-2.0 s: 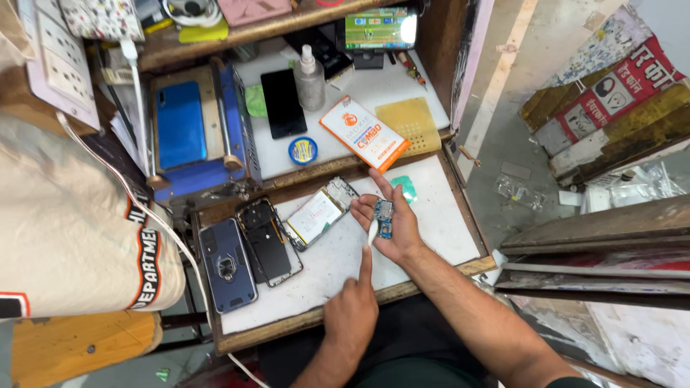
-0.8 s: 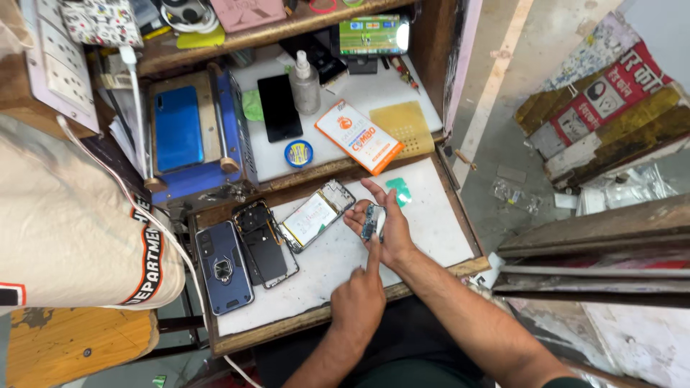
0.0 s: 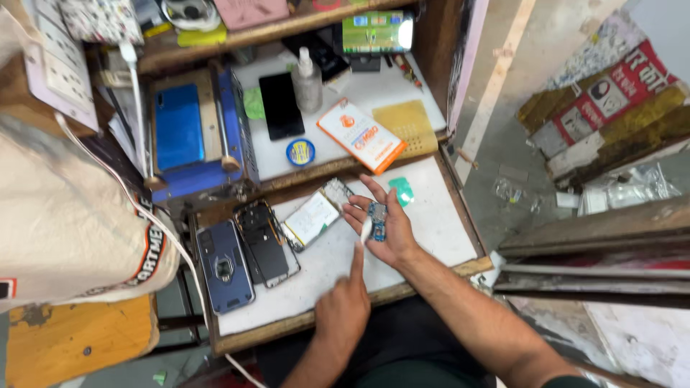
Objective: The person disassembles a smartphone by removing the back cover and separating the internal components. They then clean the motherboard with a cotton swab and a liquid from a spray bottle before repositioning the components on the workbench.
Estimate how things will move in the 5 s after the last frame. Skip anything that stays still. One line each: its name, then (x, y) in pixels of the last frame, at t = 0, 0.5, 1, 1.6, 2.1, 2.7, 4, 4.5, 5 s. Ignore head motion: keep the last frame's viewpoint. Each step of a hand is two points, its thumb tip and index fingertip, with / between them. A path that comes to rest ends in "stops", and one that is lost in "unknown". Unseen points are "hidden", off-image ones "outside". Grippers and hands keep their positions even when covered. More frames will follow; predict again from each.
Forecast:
white toothbrush: (362, 240) (358, 251) (371, 243) (374, 239) (368, 225) (361, 231) (349, 226) (363, 235) (368, 223)
left hand: (361, 278)/(358, 240) (357, 292)/(355, 257) (361, 284)/(372, 249) (362, 269)/(366, 237) (363, 263)/(364, 229) (361, 269)/(359, 233) (361, 235)/(364, 230) (356, 259)/(356, 232) (367, 259)/(372, 228)
right hand: (397, 187)/(365, 178) (402, 183)/(375, 178) (400, 185)/(375, 180) (400, 189)/(364, 186) (399, 189)/(362, 186) (394, 190)/(359, 185) (398, 183)/(374, 206) (396, 187)/(370, 195) (402, 189)/(360, 198)

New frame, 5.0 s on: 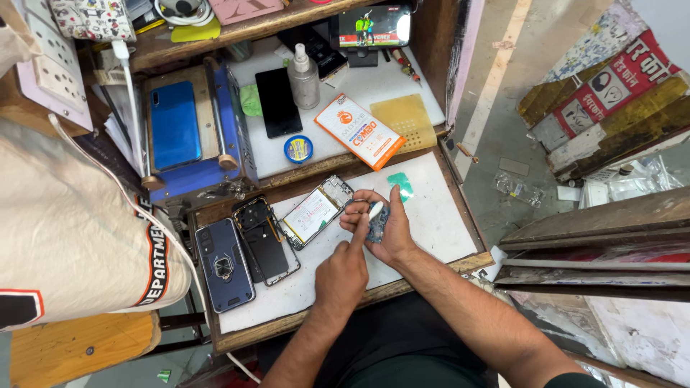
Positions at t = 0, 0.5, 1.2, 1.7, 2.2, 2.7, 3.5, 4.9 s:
white toothbrush: (368, 220) (367, 220) (369, 232) (364, 222) (370, 229) (375, 238) (368, 231) (349, 243)
left hand: (367, 256)/(372, 225) (365, 258)/(370, 224) (364, 267)/(371, 231) (360, 267)/(370, 232) (362, 272)/(369, 235) (364, 275)/(372, 234) (353, 268)/(363, 227) (349, 267)/(346, 238)
right hand: (401, 185)/(359, 195) (404, 184)/(360, 198) (412, 182)/(368, 197) (411, 180)/(374, 198) (401, 178)/(378, 198) (401, 179)/(377, 188) (401, 176)/(372, 186) (401, 179)/(362, 189)

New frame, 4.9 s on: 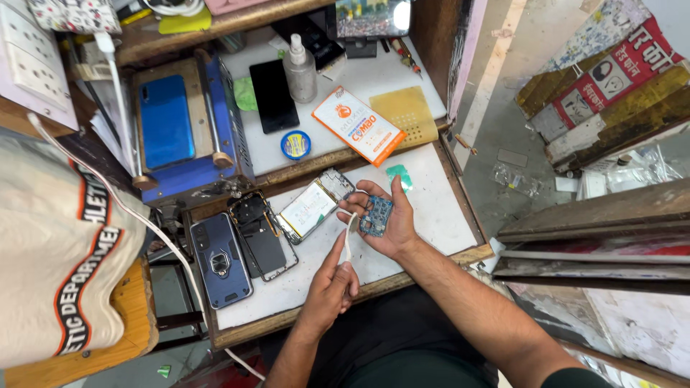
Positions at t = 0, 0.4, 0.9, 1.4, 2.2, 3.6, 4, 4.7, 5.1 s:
blue phone motherboard: (375, 216) (376, 219) (378, 219) (367, 219) (336, 212) (348, 208) (350, 203) (351, 196) (356, 194)
white toothbrush: (348, 240) (358, 233) (361, 227) (374, 112) (370, 90) stops
left hand: (349, 264)/(345, 234) (357, 260)/(353, 226) (361, 252)/(351, 216) (387, 143)/(365, 102) (331, 221)/(333, 203) (327, 226)/(336, 209) (220, 193)/(210, 188) (312, 210)/(313, 202) (332, 219)/(328, 205)
right hand: (400, 174)/(361, 185) (401, 177)/(360, 188) (396, 176)/(359, 188) (362, 179)/(351, 181) (357, 195)/(345, 177) (342, 209)/(338, 202) (345, 197)/(341, 195) (353, 195)/(348, 182) (359, 193)/(354, 183)

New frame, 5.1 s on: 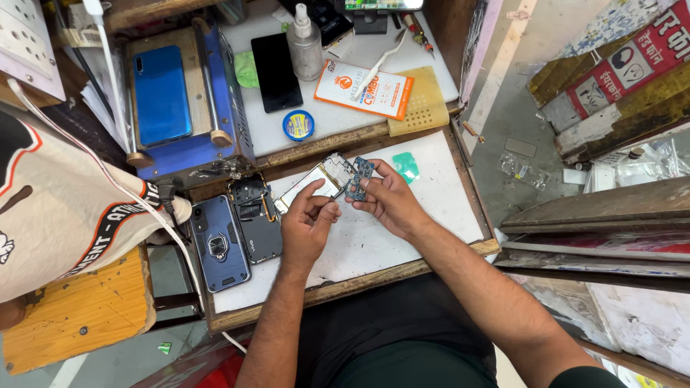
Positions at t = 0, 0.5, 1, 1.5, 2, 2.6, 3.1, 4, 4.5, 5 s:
blue phone motherboard: (359, 179) (359, 186) (357, 196) (352, 203) (364, 201) (362, 201) (359, 202) (361, 198) stops
small thin metal blade: (333, 198) (346, 204) (348, 203) (350, 201) (353, 199) (345, 195) (344, 197) (345, 195) hidden hidden
left hand: (334, 204)/(330, 190) (346, 212)/(345, 206) (339, 204)/(337, 200) (334, 200)/(335, 195) (349, 209)/(351, 202) (339, 206)/(341, 202) (339, 207)/(341, 203) (339, 203)/(340, 199) (342, 205)/(343, 200) (342, 202)/(344, 196)
right hand: (362, 178)/(358, 168) (365, 183)/(360, 177) (356, 200)/(350, 190) (355, 205)/(347, 198) (366, 193)/(354, 193) (368, 209)/(368, 216) (363, 207)/(370, 180) (363, 197)/(359, 192) (360, 201)/(358, 192) (359, 202)/(357, 191)

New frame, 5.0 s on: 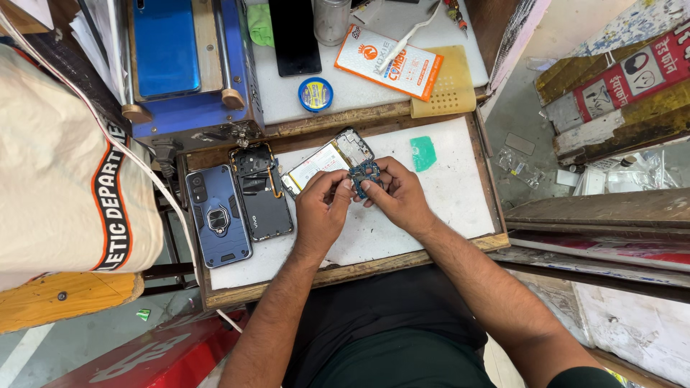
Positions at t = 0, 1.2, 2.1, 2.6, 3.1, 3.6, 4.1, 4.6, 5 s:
left hand: (348, 182)/(350, 176) (348, 184)/(350, 179) (350, 183)/(353, 180) (354, 185)/(359, 184) (355, 184)/(361, 181) (356, 190)/(360, 186) (354, 190)/(356, 187) (352, 187)/(352, 183) (350, 184)/(349, 181)
right hand: (365, 184)/(364, 172) (363, 187)/(362, 187) (362, 183)/(361, 184) (367, 183)/(366, 185) (368, 179)/(366, 180) (370, 175)/(357, 163) stops

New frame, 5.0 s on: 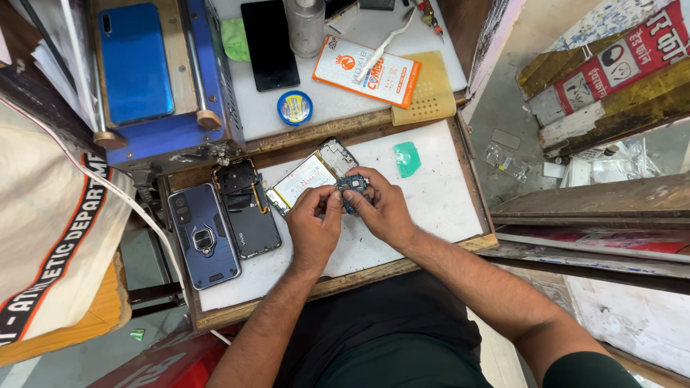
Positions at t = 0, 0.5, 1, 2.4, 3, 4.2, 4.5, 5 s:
right hand: (347, 195)/(348, 175) (340, 196)/(341, 177) (348, 193)/(346, 175) (351, 191)/(348, 177) (353, 195)/(349, 182) (365, 177)/(351, 174) (363, 179)/(352, 169) (355, 185)/(355, 160)

